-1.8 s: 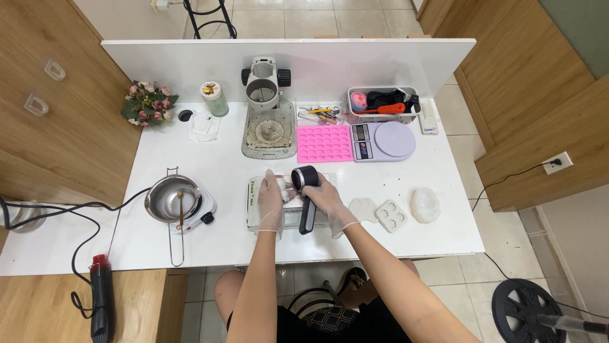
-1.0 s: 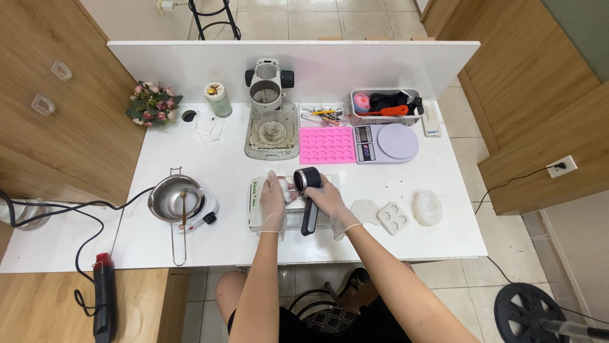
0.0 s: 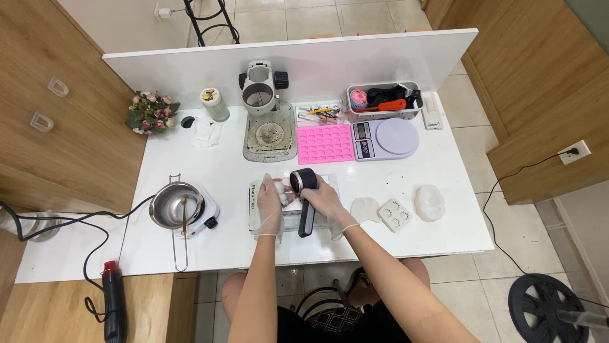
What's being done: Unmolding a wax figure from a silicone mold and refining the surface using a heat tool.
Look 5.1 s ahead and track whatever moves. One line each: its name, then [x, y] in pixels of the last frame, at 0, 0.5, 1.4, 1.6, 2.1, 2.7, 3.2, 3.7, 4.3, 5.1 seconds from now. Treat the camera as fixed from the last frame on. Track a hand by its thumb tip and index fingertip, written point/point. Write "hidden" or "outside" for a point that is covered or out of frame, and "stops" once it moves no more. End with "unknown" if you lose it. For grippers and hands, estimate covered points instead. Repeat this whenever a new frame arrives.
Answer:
left hand: [265, 175]/[280, 180] [264, 175]/[280, 180] [268, 173]/[283, 180] [268, 174]/[283, 180] [268, 174]/[284, 180] [288, 179]/[284, 178] [283, 173]/[284, 179] [275, 175]/[284, 179] [289, 182]/[278, 177] [291, 180]/[274, 171]

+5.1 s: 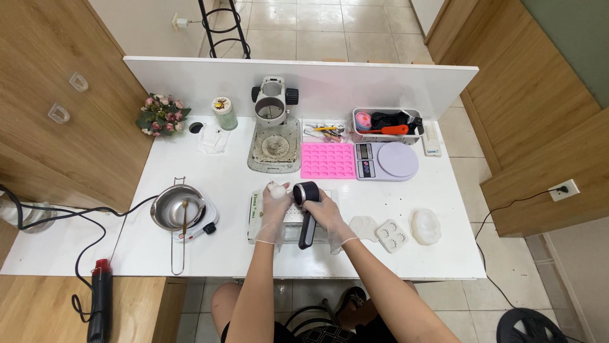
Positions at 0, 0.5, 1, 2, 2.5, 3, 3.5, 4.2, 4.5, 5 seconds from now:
small translucent white silicone mold: [278, 191] [277, 192] [276, 199] [276, 204] [283, 199] stops
left hand: [291, 192]/[275, 182] [283, 188]/[277, 182] [266, 184]/[277, 186] [265, 191]/[282, 191] [277, 189]/[277, 186] [285, 189]/[282, 190] [275, 186]/[285, 192] stops

